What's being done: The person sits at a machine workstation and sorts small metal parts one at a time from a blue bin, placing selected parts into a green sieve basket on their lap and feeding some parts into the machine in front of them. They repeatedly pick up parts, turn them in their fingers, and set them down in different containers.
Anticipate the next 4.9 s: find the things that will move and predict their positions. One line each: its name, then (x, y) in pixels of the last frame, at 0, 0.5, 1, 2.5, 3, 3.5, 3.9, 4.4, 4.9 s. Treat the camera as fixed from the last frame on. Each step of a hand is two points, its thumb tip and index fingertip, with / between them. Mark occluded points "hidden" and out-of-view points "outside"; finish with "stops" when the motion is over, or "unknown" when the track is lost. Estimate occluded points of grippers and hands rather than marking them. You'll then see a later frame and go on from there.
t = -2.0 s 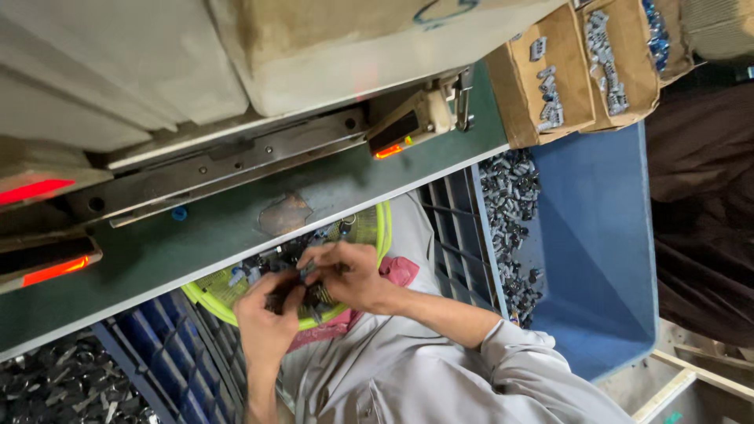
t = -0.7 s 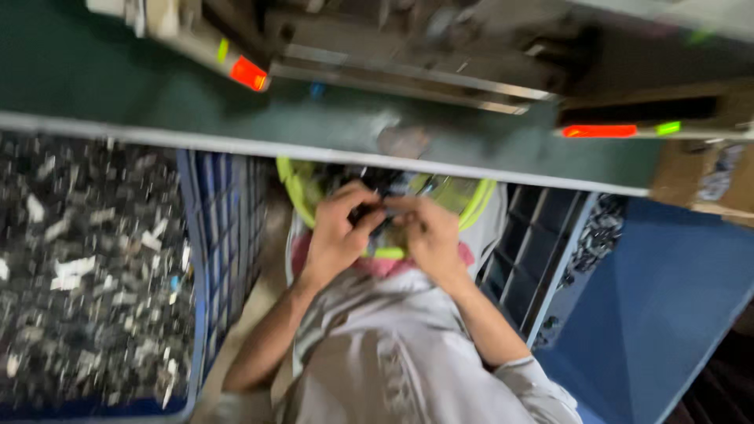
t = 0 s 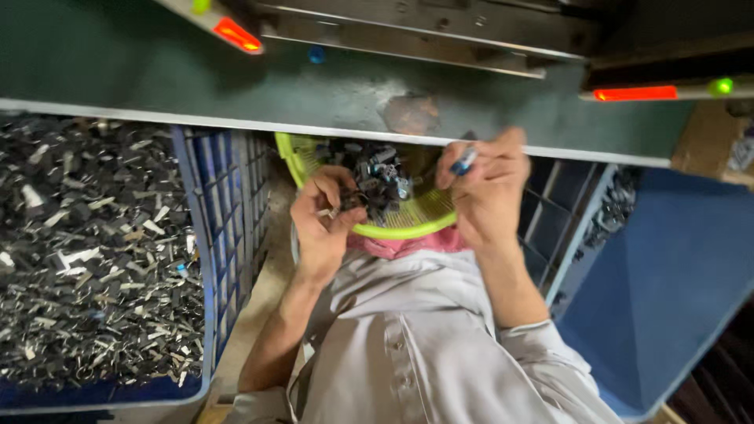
bunch of black metal clips: (346, 201) (343, 231) (357, 225) (316, 224) (351, 223) (354, 225) (352, 209) (345, 226) (348, 214)
grey capacitor with blue end: hidden hidden hidden hidden (382, 198) (442, 181) (519, 46) hidden hidden
left hand: (362, 211)/(336, 207) (357, 224)/(342, 230) (374, 220)/(345, 221) (339, 221)/(331, 207) (366, 214)/(361, 205) (378, 223)/(375, 214) (379, 230)/(353, 218) (375, 219)/(344, 225) (374, 204)/(350, 212)

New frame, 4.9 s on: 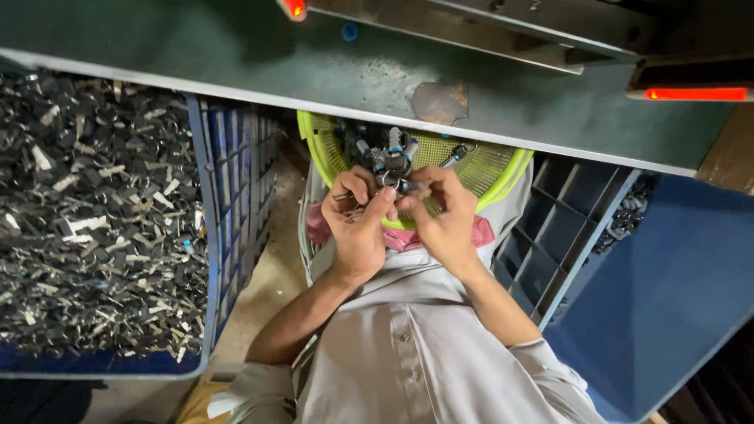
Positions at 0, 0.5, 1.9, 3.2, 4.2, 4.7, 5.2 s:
bunch of black metal clips: (363, 203) (386, 207) (333, 236) (356, 213) (376, 212) (359, 210) (352, 209)
grey capacitor with blue end: (409, 188) (433, 176) hidden hidden hidden hidden hidden
grey capacitor with blue end: hidden hidden hidden (404, 192) (448, 174) outside outside
left hand: (390, 193)/(365, 201) (415, 196)/(394, 203) (349, 222)/(340, 220) (369, 209)/(367, 202) (371, 216)/(379, 208) (369, 212)/(375, 201) (369, 212)/(374, 199)
right hand: (410, 196)/(417, 177) (431, 175)/(454, 165) unknown

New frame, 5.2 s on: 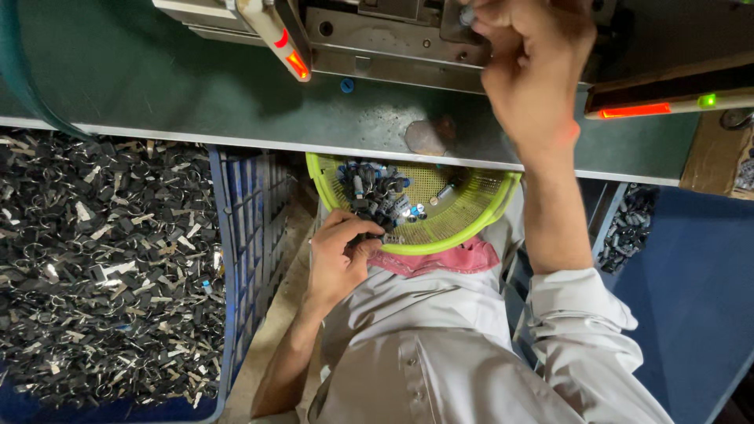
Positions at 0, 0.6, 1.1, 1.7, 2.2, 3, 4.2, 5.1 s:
bunch of black metal clips: (358, 241) (365, 242) (368, 244) (361, 229) (345, 251) (361, 247) (380, 238) (395, 233)
grey capacitor with blue end: hidden hidden (436, 206) (469, 14) hidden hidden hidden hidden
left hand: (374, 243)/(378, 231) (373, 239)/(370, 225) (380, 248)/(378, 238) (380, 252)/(376, 236) (362, 244)/(351, 246) (370, 235)/(367, 226) (385, 248)/(381, 235) (397, 234)/(398, 223)
right hand: (500, 39)/(485, 30) (402, 233)/(390, 222) (441, 201)/(453, 202) (501, 15)/(486, 7) (406, 237)/(403, 214) (399, 224)/(392, 216) (496, 131)/(484, 131) (413, 225)/(424, 208)

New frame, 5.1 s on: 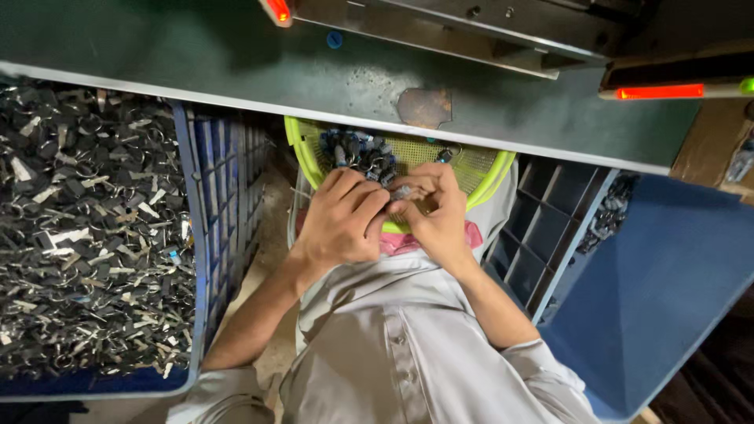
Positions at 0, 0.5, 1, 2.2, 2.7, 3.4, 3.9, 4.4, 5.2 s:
bunch of black metal clips: (379, 208) (347, 227) (338, 226) (364, 219) (348, 224) (342, 218) (362, 214) (365, 206) (352, 197)
grey capacitor with blue end: (403, 192) (533, 88) hidden hidden hidden hidden hidden hidden hidden
grey capacitor with blue end: hidden hidden hidden hidden hidden hidden (382, 197) (418, 184) outside
left hand: (381, 209)/(384, 198) (358, 223)/(364, 211) (341, 224)/(341, 224) (374, 217)/(371, 206) (369, 231)/(361, 223) (356, 219)/(363, 218) (362, 220)/(365, 206) (361, 212)/(369, 194) (349, 201)/(357, 189)
right hand: (398, 200)/(410, 183) (529, 82)/(566, 94) (533, 55)/(530, 50) (400, 209)/(402, 199) (535, 44)/(569, 58) (400, 196)/(371, 179) (388, 207)/(387, 191) (432, 185)/(444, 181) outside

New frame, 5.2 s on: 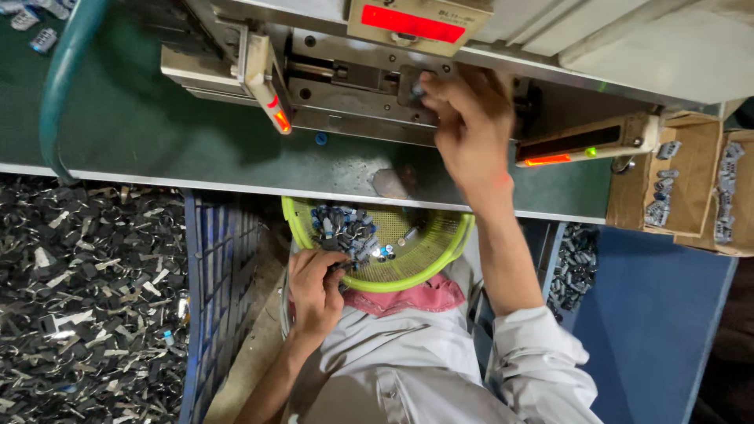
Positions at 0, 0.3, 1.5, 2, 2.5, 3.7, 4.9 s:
grey capacitor with blue end: hidden hidden (407, 259) (455, 164) hidden hidden hidden
left hand: (337, 270)/(343, 258) (335, 270)/(340, 262) (356, 317)/(344, 303) (344, 290)/(327, 283) (349, 270)/(332, 255) (350, 271)/(348, 271) (352, 243)/(348, 239)
right hand: (453, 110)/(432, 96) (357, 276)/(355, 250) (409, 261)/(425, 254) (450, 159)/(479, 167) unknown

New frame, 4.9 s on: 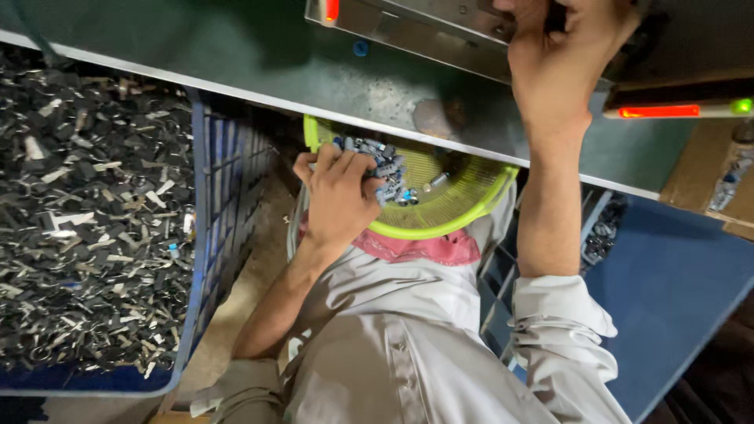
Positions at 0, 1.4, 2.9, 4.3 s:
left hand: (374, 179)/(371, 174) (362, 206)/(351, 202) (387, 207)/(398, 201) (389, 228)/(408, 208)
right hand: (543, 13)/(525, 16) (440, 188)/(449, 169) (533, 87)/(514, 83) (415, 205)/(450, 194)

